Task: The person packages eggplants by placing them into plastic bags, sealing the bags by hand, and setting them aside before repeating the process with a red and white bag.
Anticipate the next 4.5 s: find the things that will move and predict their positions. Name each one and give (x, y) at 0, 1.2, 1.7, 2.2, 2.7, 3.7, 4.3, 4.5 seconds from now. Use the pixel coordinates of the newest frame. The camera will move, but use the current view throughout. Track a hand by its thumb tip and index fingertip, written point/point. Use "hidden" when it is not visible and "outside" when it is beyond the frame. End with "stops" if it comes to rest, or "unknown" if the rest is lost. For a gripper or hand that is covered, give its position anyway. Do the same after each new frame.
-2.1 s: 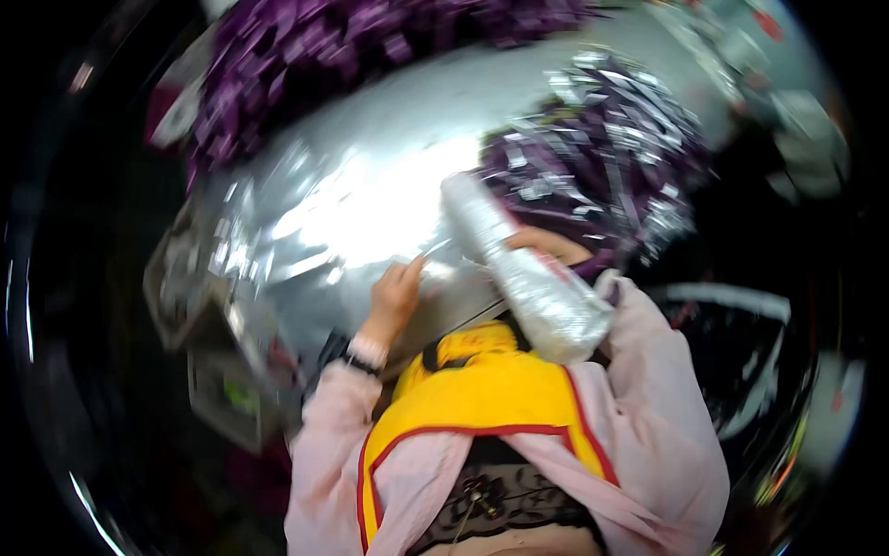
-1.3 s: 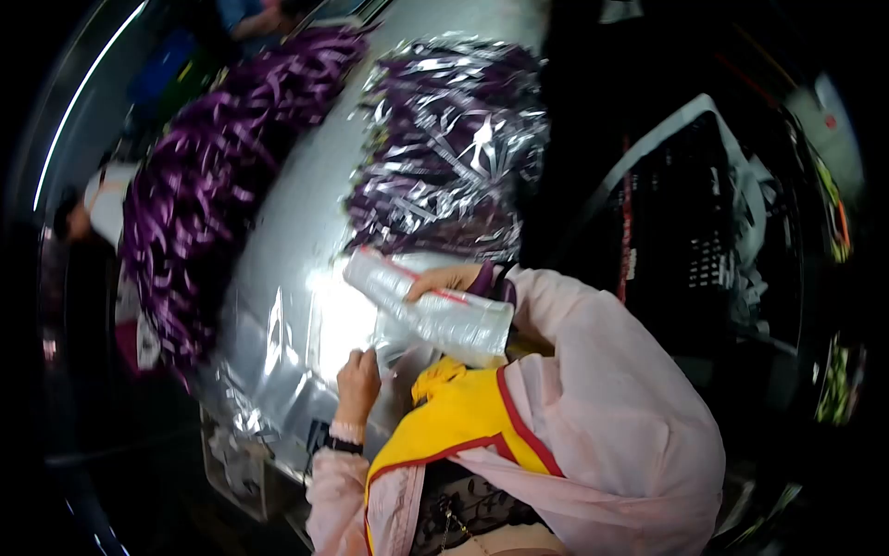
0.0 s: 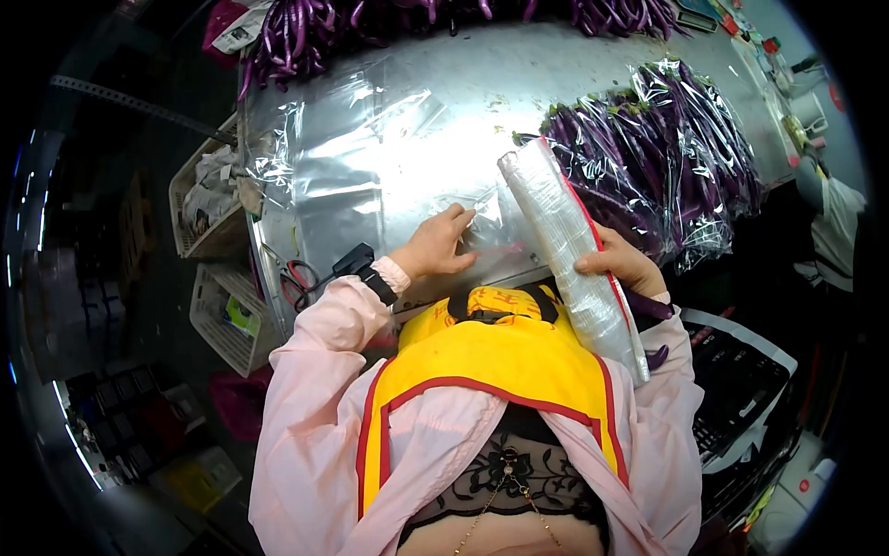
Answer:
red and white plastic wrapper: (572, 257) (535, 240) (516, 252) (522, 241) (515, 226) (499, 213) (475, 183) (478, 179)
bunch of purple eggplants: (650, 311) (573, 273) (583, 318) (590, 295) (578, 290) (552, 281) (505, 227) (499, 225)
clear plastic bag: (451, 174) (439, 159) (436, 170) (432, 153) (446, 168) (457, 173) (463, 171) (471, 166)
left hand: (476, 242)/(475, 213) (477, 204)/(481, 197) (506, 203)/(506, 199) (490, 212)/(494, 192) (471, 187)/(442, 182) (497, 187)/(507, 185) (484, 200)/(477, 194) (479, 199)/(477, 195)
right hand: (583, 263)/(562, 221) (567, 264)/(544, 225) (531, 264)/(514, 220) (535, 271)/(524, 232) (524, 236)/(524, 194) (514, 239)/(512, 187) (509, 208)/(520, 184) (522, 199)/(534, 180)

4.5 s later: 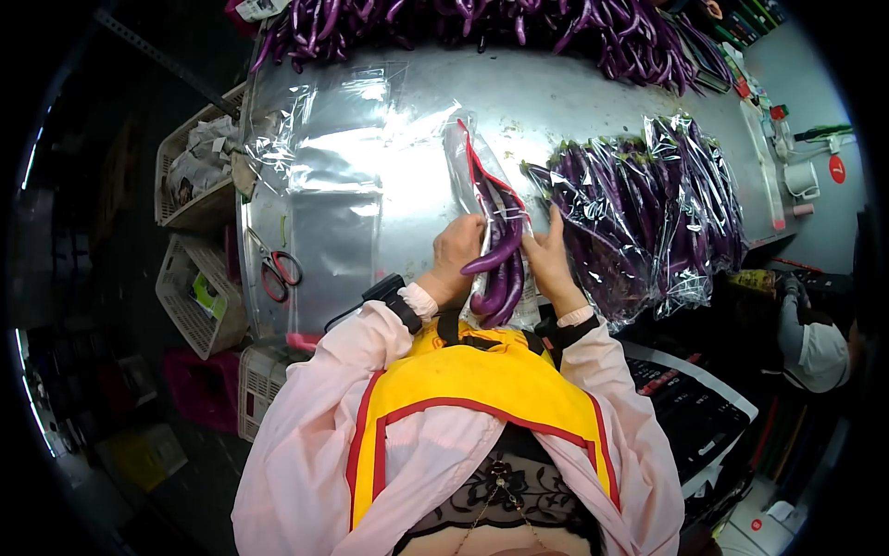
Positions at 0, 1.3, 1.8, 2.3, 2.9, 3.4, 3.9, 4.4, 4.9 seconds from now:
red and white plastic wrapper: (486, 202) (638, 17) hidden hidden (519, 271) (710, 205) (585, 169) stops
bunch of purple eggplants: (499, 250) (448, 98) hidden hidden (463, 126) (465, 137) (472, 153) stops
clear plastic bag: (482, 188) (506, 36) hidden hidden (475, 154) (466, 179) (479, 198) (487, 205) (483, 211)
left hand: (487, 223)/(485, 218) outside unknown

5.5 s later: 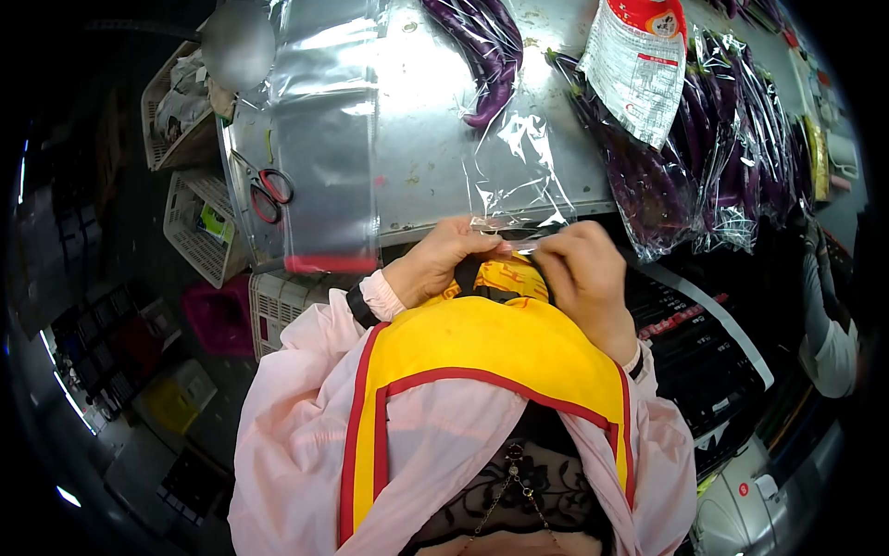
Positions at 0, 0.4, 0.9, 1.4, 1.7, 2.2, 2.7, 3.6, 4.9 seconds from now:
bunch of purple eggplants: (486, 42) (486, 44) (488, 52) (487, 52) (485, 51) (480, 36) (478, 42) (472, 31) outside
clear plastic bag: (500, 104) (499, 106) (500, 113) (500, 112) (499, 114) (498, 113) (490, 104) (470, 40) (572, 12)
left hand: (502, 230)/(511, 228) (498, 226)/(514, 241) (494, 220)/(509, 238) (498, 223)/(514, 239) (490, 216)/(506, 233) (438, 176)/(459, 184) (453, 161)/(454, 164) (438, 60)/(434, 60) (562, 60)/(547, 8)
right hand: (548, 245)/(556, 236) (512, 249)/(515, 240) (506, 253)/(513, 244) (503, 254)/(510, 240) (521, 281)/(534, 277) (602, 266)/(612, 269) (548, 150)/(546, 169) (533, 39)/(532, 38) (642, 82)/(646, 41)

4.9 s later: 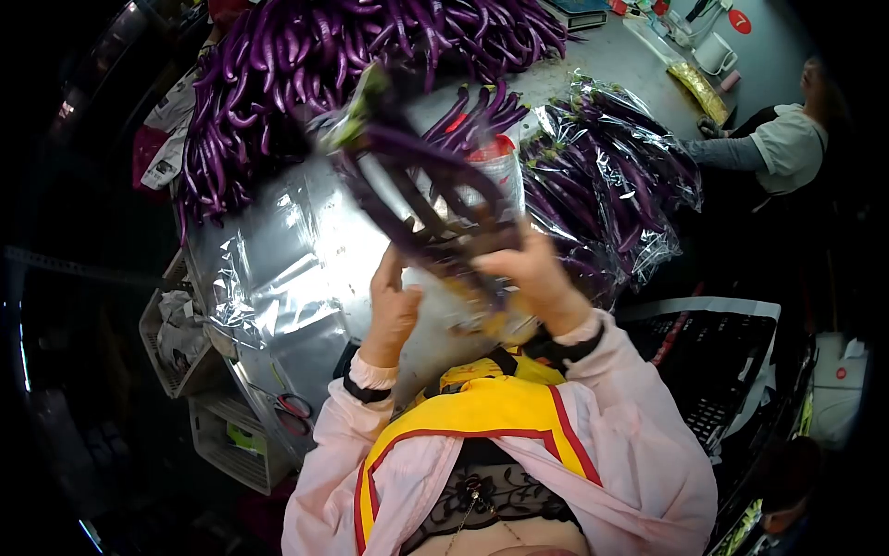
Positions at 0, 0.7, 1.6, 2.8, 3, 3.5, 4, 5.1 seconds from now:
red and white plastic wrapper: (497, 188) (446, 225) (440, 260) (400, 250) (410, 263) (438, 321) (421, 318) (423, 301)
bunch of purple eggplants: (424, 195) (539, 200) (540, 212) stops
clear plastic bag: (433, 208) (547, 219) stops
bunch of purple eggplants: (479, 118) (479, 118) (448, 161) (501, 213) (497, 224) (468, 309) (424, 313) (441, 308)
left hand: (435, 271)/(413, 229) (434, 296)/(441, 285) (451, 145)/(423, 140) (359, 238)/(354, 240) (367, 254)/(356, 250) (433, 331)/(419, 312) (409, 345)/(381, 316) (379, 267)/(375, 265)
right hand: (486, 258)/(480, 215) (578, 248)/(567, 226) (468, 128)/(487, 134) (527, 163)/(478, 139) (517, 160)/(470, 164) (440, 300)/(427, 288) (456, 331)/(443, 276) (420, 260)/(428, 245)

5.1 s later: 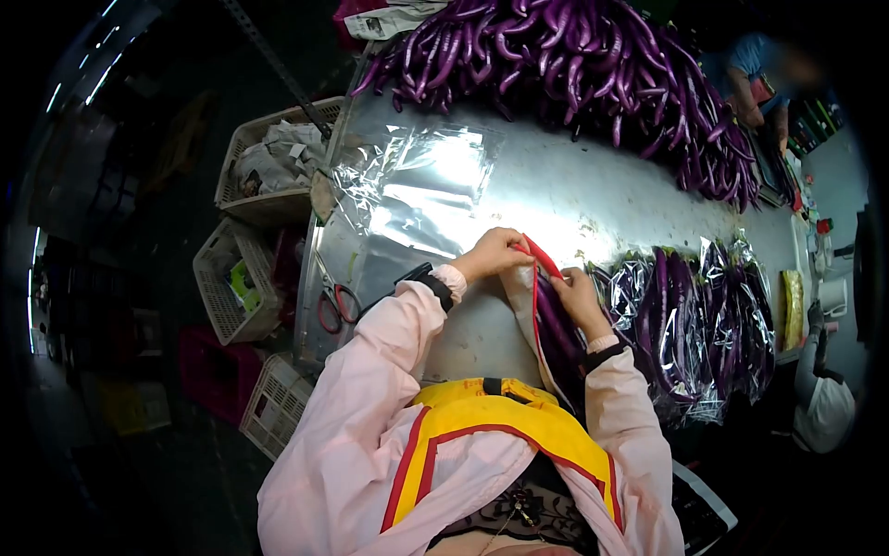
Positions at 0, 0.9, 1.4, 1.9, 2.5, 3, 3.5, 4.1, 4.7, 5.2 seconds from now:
red and white plastic wrapper: (535, 309) (532, 310) (532, 315) (540, 319) (537, 316) (541, 320) (574, 320) (631, 361) (608, 386) (595, 389)
bunch of purple eggplants: (556, 327) (541, 333) (552, 361) hidden hidden hidden hidden hidden hidden hidden
clear plastic bag: (417, 215) (417, 215) (417, 215) (417, 215) (412, 262) (404, 280) (412, 285) (498, 296) (543, 289) (549, 293)
left hand: (534, 256)/(529, 251) (516, 255)/(506, 258) (511, 248)/(510, 251) (511, 256)/(509, 241) (412, 327)/(418, 313) (396, 319)/(397, 319) (423, 312)/(419, 305) (542, 293)/(548, 290) (511, 341)/(530, 329) (521, 326)/(537, 312)
right hand: (558, 276)/(569, 269) (529, 271)/(530, 263) (516, 299)/(507, 276) (527, 294)/(510, 269) (527, 321)/(514, 268) (537, 311)/(518, 267) (571, 289)/(566, 231) (633, 335)/(653, 272) (615, 368)/(632, 317) (600, 363)/(608, 322)

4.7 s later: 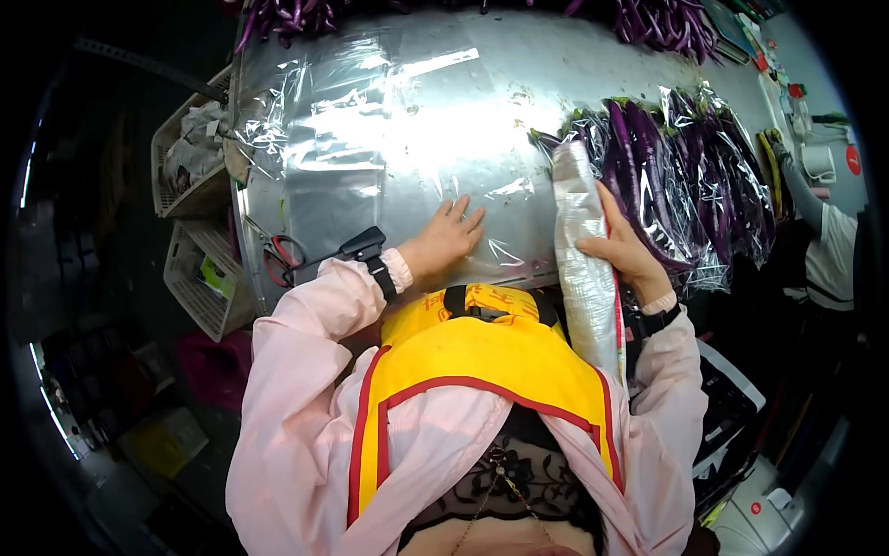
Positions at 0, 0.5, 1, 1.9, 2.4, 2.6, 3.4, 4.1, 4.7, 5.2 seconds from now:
red and white plastic wrapper: (586, 264) (574, 271) (583, 276) (577, 279) (581, 273) (579, 271) (575, 271) (538, 242) (511, 226) (549, 246)
clear plastic bag: (465, 167) (466, 169) (484, 163) (494, 173) (480, 166) (474, 169) (475, 157) (393, 180) (409, 187) (449, 160)
left hand: (465, 238)/(481, 219) (467, 218)/(479, 198) (478, 213)/(486, 207) (486, 210)/(504, 204) (488, 231)/(529, 237) (485, 242)/(512, 237) (487, 214)/(494, 194) (513, 220)/(520, 165) (500, 217)/(508, 164) (487, 215)/(504, 164)
right hand: (585, 242)/(593, 180) (568, 240)/(568, 191) (581, 247)/(583, 199) (574, 251)/(572, 207) (579, 247)/(580, 202) (576, 246)/(579, 199) (574, 264)/(588, 198) (519, 219)/(517, 172) (531, 255)/(531, 203) (551, 263)/(553, 234)

